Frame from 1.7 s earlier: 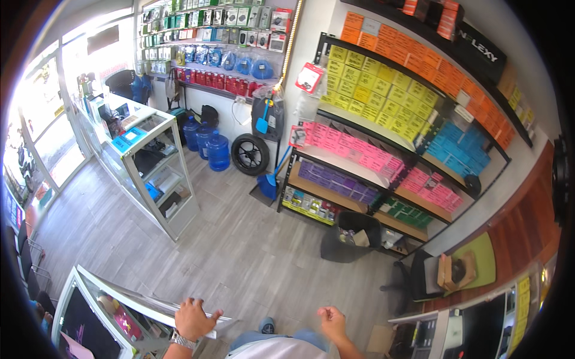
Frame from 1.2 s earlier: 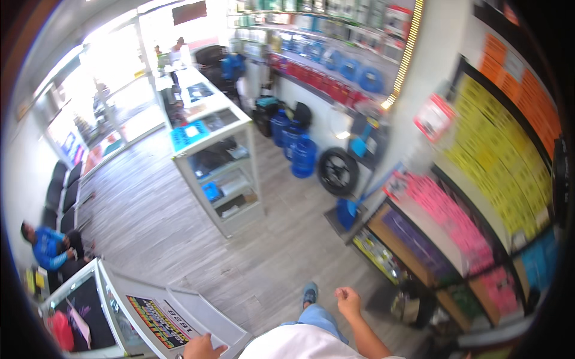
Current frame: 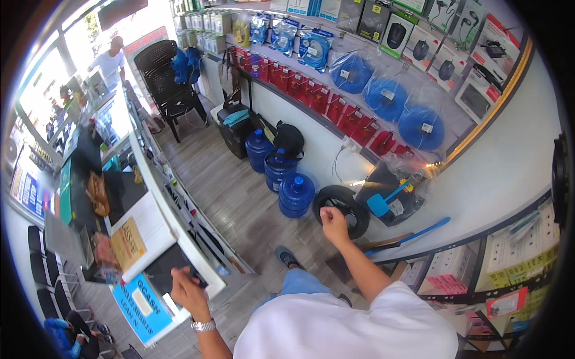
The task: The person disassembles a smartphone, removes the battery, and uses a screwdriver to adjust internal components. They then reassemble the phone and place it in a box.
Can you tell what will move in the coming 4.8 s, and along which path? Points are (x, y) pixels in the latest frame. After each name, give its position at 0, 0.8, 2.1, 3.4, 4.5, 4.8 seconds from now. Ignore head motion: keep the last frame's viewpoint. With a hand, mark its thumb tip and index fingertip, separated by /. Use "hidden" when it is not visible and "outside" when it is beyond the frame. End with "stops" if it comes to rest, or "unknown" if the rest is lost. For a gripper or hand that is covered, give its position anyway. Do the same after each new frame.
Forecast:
red retail pouch: (382, 144) (364, 139) (153, 265) (139, 315) (133, 332) (134, 322)
left hand: (176, 271)/(190, 272) (180, 284)/(193, 291) (159, 265)/(178, 254) (181, 305)/(163, 284) (180, 334)/(140, 315) (177, 327)/(140, 309)
right hand: (321, 212)/(323, 211) (366, 145)/(371, 150) (171, 261)/(148, 247) (152, 269)/(138, 267) (175, 290)/(156, 302) (179, 288)/(158, 299)

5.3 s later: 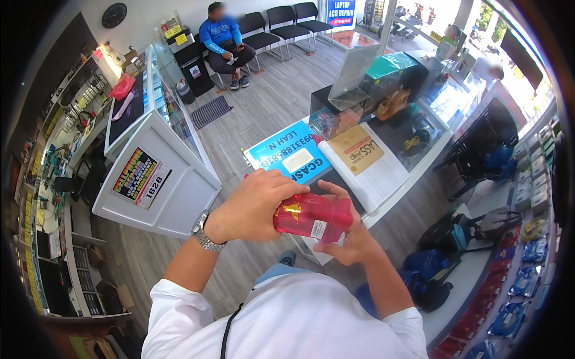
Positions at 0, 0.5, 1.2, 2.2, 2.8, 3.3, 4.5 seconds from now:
red retail pouch: (313, 216) (313, 200) (310, 199) (359, 197) outside outside hidden
small clear plastic packet: hidden hidden (348, 199) (394, 227) outside hidden (256, 258)
left hand: (288, 228)/(307, 193) (290, 217)/(304, 180) (286, 216)/(299, 180) (369, 217)/(359, 172) (362, 255)/(369, 218) (361, 250)/(368, 218) (141, 271)/(149, 274)
right hand: (313, 249)/(313, 203) (362, 192)/(346, 195) (330, 207)/(337, 193) (387, 221)/(398, 208) outside outside (251, 257)/(255, 257)

